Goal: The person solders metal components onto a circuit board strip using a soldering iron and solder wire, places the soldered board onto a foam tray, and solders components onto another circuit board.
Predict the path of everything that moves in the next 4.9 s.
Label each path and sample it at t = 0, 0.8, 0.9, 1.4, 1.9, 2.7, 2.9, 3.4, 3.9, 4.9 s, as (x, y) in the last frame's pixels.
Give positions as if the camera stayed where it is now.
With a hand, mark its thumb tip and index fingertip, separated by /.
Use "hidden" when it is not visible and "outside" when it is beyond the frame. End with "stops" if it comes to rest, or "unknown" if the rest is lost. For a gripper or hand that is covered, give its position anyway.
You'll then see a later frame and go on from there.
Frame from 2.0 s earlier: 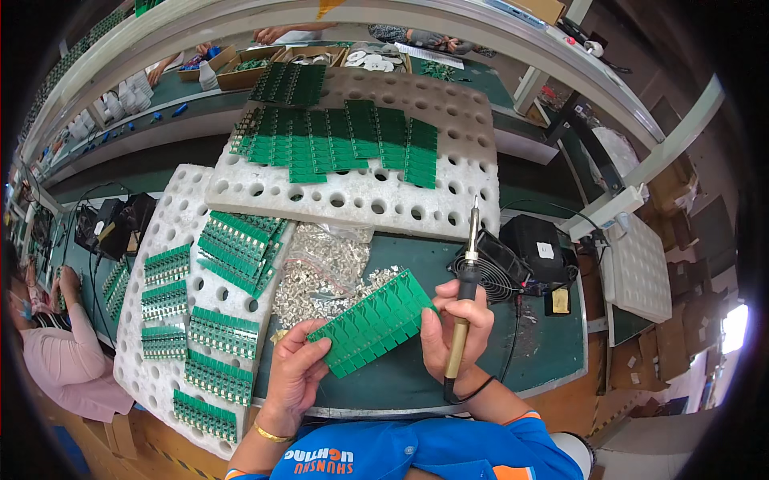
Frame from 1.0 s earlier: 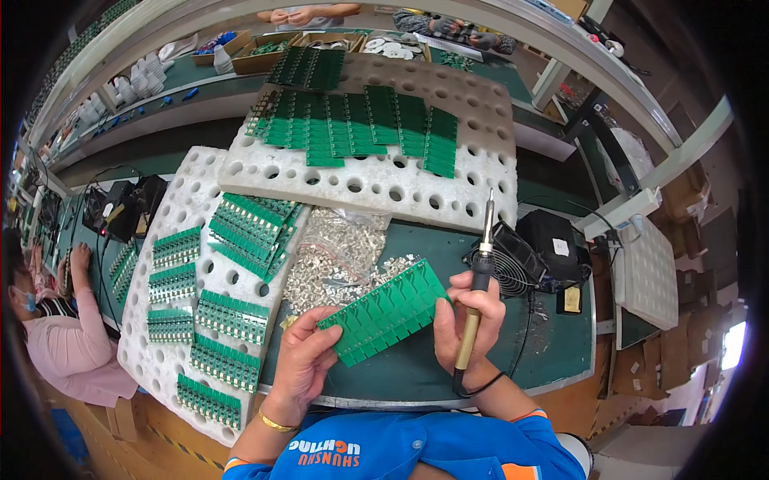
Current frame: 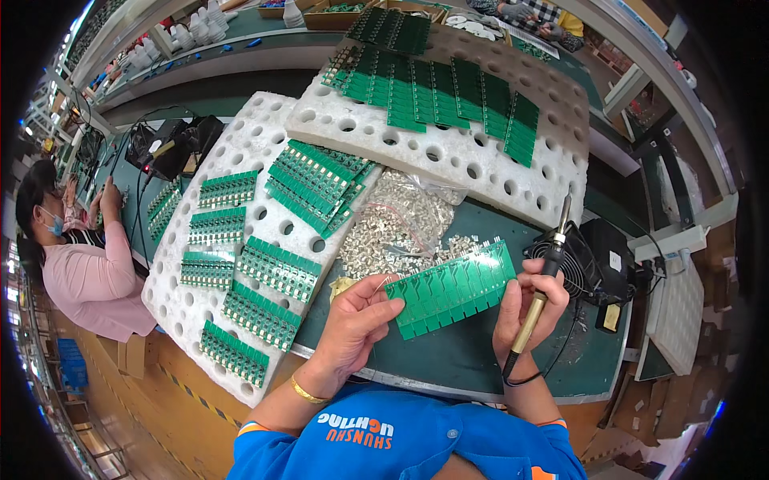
soldering iron with gold handle: (547, 276) (540, 297) (541, 298) (536, 307) (497, 308) (512, 341) (511, 350) stops
green circuit board strip: (452, 289) (452, 310) (453, 312) (455, 320) (453, 346) stops
thin solder wire: (384, 286) (382, 312) (385, 314) (383, 325) (394, 375) (425, 326) (431, 324) (428, 327) (431, 327) (441, 325)
left hand: (399, 302)/(401, 276) (400, 330)/(400, 307) (402, 331)/(402, 309) (403, 344)/(404, 323) (410, 377)/(407, 373) (416, 326)/(412, 326) (424, 326)/(419, 326) (428, 330)/(429, 325) (429, 330)/(432, 325) (433, 328)/(436, 324)
right hand: (510, 284)/(535, 274) (503, 302)/(527, 296) (505, 304)/(529, 297) (503, 311)/(524, 307) (485, 320)/(489, 310) (533, 362)/(510, 344) (510, 360)/(512, 348) (501, 350)/(502, 342) stops

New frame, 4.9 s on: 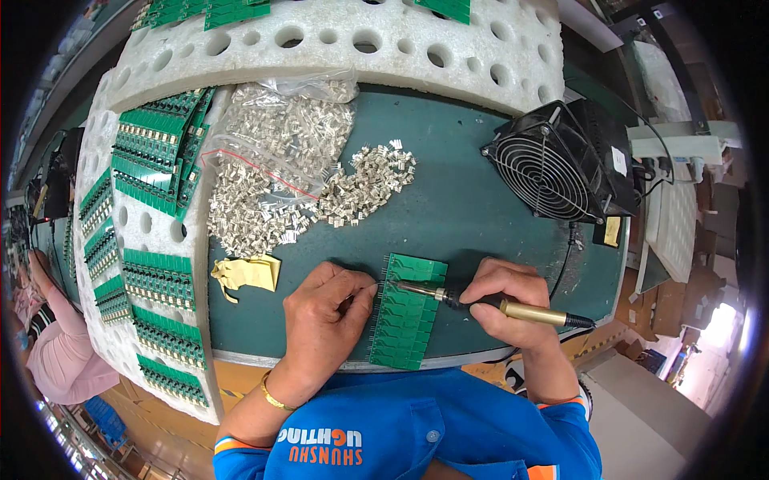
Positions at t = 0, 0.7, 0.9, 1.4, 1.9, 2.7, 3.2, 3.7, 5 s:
soldering iron with gold handle: (481, 304) (484, 313) (463, 313) (441, 319) (456, 317) (434, 316) (432, 289) (411, 286) (484, 254)
green circuit board strip: (406, 311) (406, 311) (406, 311) (404, 308) (410, 308) (377, 277) (364, 251) (334, 247) (306, 218)
thin solder wire: (377, 283) (350, 277) (344, 287) (364, 315) (374, 308) (334, 295) (315, 269) (287, 270) (274, 301)
left hand: (368, 288)/(370, 284) (352, 282)/(344, 284) (352, 289)/(345, 291) (365, 311)/(368, 302) (380, 309)/(377, 317) (346, 299)/(356, 302) (328, 272)/(348, 274) (299, 273)/(318, 276) (306, 316)/(272, 271)
right hand: (467, 310)/(466, 296) (477, 356)/(476, 320) (438, 354)/(449, 327) (416, 345)/(423, 325) (420, 354)/(430, 328) (379, 352)/(408, 331) (382, 322)/(405, 312) (372, 315)/(380, 312) (382, 323)/(452, 266)

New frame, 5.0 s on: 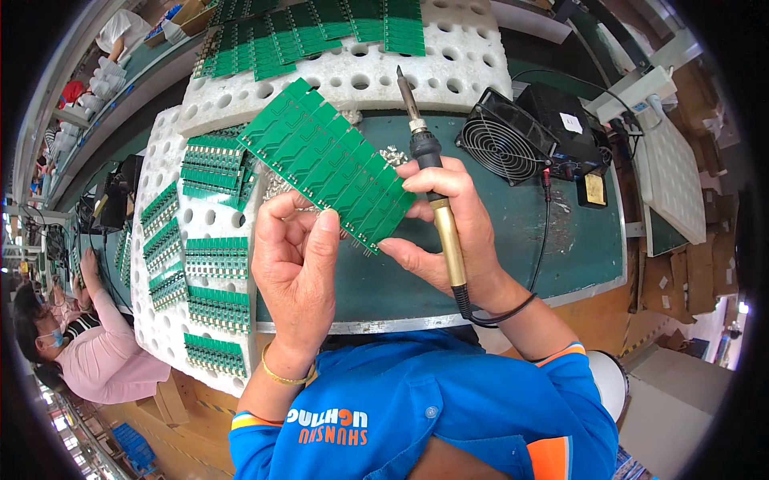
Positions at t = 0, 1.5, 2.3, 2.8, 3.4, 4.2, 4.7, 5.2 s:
soldering iron with gold handle: (433, 178) (435, 182) (428, 161) (430, 165) (427, 166) (439, 148) (426, 132) (426, 134)
green circuit board strip: (328, 166) (344, 184) (343, 168) (351, 167) (350, 168) (376, 183) (390, 196) (391, 199)
thin solder wire: (310, 210) (312, 222) (319, 212) (326, 207) (326, 207) (340, 223) (355, 225) (358, 226)
left hand: (328, 217)/(310, 194) (329, 228)/(323, 201) (327, 220)/(319, 194) (338, 215)/(329, 192) (336, 215)/(327, 193) (361, 225)/(347, 203) (374, 237)/(363, 214) (376, 239)/(366, 217)
right hand: (382, 244)/(407, 178) (411, 201)/(415, 188) (401, 184)/(408, 171) (403, 182)/(410, 170) (402, 182)/(409, 172) (392, 184)/(415, 147) (370, 184)/(405, 129) (377, 186)/(406, 132)

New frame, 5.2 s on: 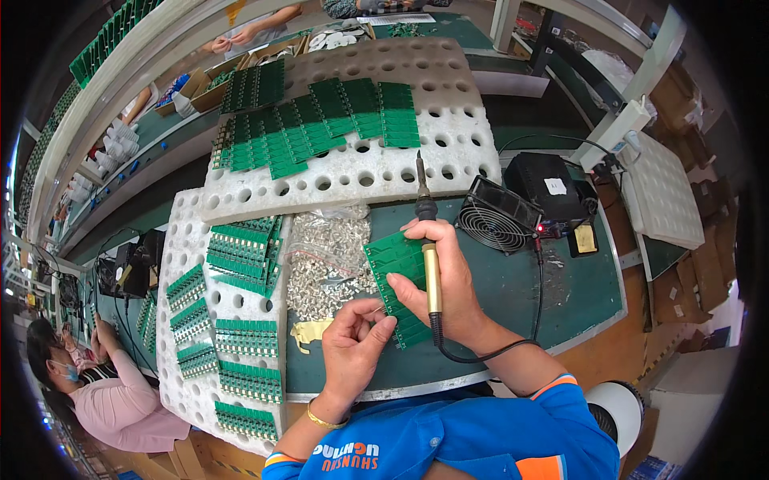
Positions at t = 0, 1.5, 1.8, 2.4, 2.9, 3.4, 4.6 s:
soldering iron with gold handle: (428, 232) (431, 236) (429, 238) (427, 238) (429, 241) (444, 226) (432, 232)
green circuit board strip: (402, 288) (406, 292) (403, 295) (403, 295) (399, 296) (407, 301) (413, 311)
left hand: (392, 321)/(382, 303) (397, 326)/(381, 303) (395, 330)/(371, 292) (392, 330)/(365, 288) (385, 327)/(365, 284) (387, 331)/(372, 289) (389, 333)/(382, 295)
right hand: (390, 279)/(411, 233) (393, 288)/(411, 236) (393, 290)/(411, 243) (396, 290)/(407, 242) (398, 293)/(406, 249) (412, 270)/(423, 228) (416, 250)/(415, 227)

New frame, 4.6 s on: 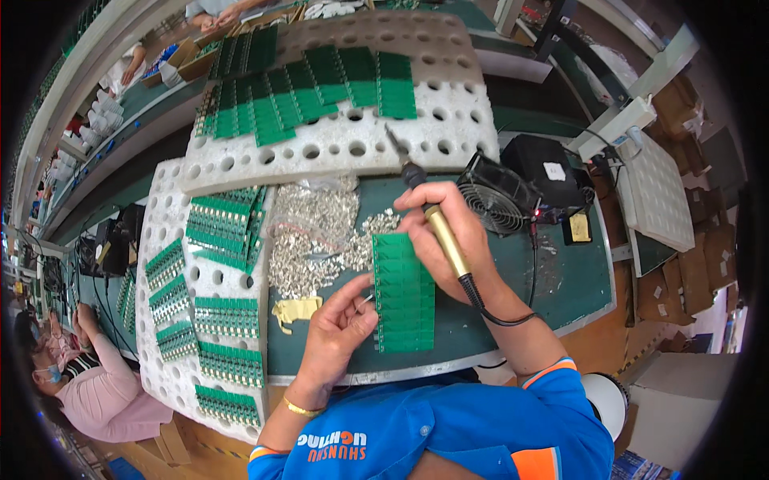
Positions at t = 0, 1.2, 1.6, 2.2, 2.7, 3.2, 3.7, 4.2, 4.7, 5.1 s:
soldering iron with gold handle: (429, 208) (422, 215) (425, 216) (429, 220) (430, 219) (419, 218) (415, 214) (439, 244) (459, 283) (494, 285)
green circuit board strip: (404, 292) (397, 280) (393, 278) (394, 275) (396, 277) (393, 277) (391, 274) (391, 280) (410, 290) (378, 172)
thin solder wire: (367, 301) (362, 293) (358, 290) (351, 295) (357, 295) (357, 291) (356, 286) (355, 287) (380, 297) (334, 176)
left hand: (378, 314)/(370, 273) (375, 309)/(363, 266) (370, 305)/(359, 263) (366, 308)/(351, 267) (371, 309)/(356, 265) (370, 304)/(355, 261) (367, 302)/(356, 261) (361, 293)/(364, 268) (383, 301)/(385, 281) (349, 167)/(348, 152)
right hand: (410, 226)/(411, 201) (390, 268)/(402, 218) (399, 267)/(405, 223) (386, 272)/(408, 233) (388, 269)/(410, 225) (381, 270)/(399, 225) (385, 261)/(395, 219) (414, 268)/(426, 247) (434, 309)/(449, 296) (467, 309)/(486, 302)

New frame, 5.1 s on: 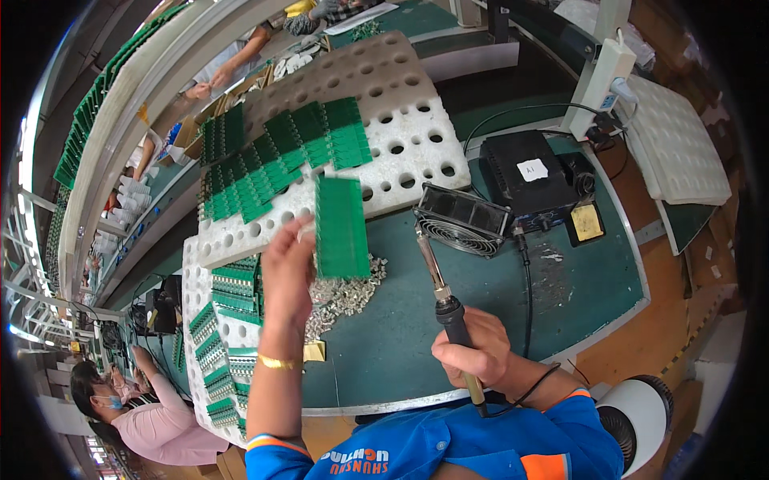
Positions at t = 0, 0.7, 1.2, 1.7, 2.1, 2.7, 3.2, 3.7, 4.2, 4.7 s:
soldering iron with gold handle: (454, 324) (473, 320) (473, 292) (379, 401) (340, 420) (292, 431) (284, 426) (290, 430) (295, 439) (315, 439)
green circuit board strip: (341, 227) (363, 141) (363, 141) hidden hidden hidden hidden hidden hidden hidden
thin solder wire: (303, 240) (340, 243) (416, 330) (387, 420) (323, 452) (241, 427) (234, 429) (235, 427) (239, 429) (245, 440)
green circuit board strip: (261, 434) (261, 434) (261, 434) (261, 434) (261, 434) (261, 434) (264, 434) (267, 433) (272, 440) (287, 454)
left hand: (312, 230)/(313, 214) (329, 136)/(319, 128) (399, 337)/(405, 330) (382, 419)/(393, 416) (317, 471)/(325, 469) (240, 433)/(243, 427) (244, 428)/(249, 430) (247, 429)/(253, 432) (252, 432)/(257, 434) (259, 444)/(264, 441)
right hand: (434, 348)/(432, 348) (444, 358)/(446, 348) (439, 340)/(450, 326) (383, 423)/(386, 425) (353, 445)/(340, 441) (307, 444)/(292, 449) (300, 438)/(283, 442) (304, 441)/(290, 445) (308, 447)/(295, 455) (326, 449)/(311, 462)

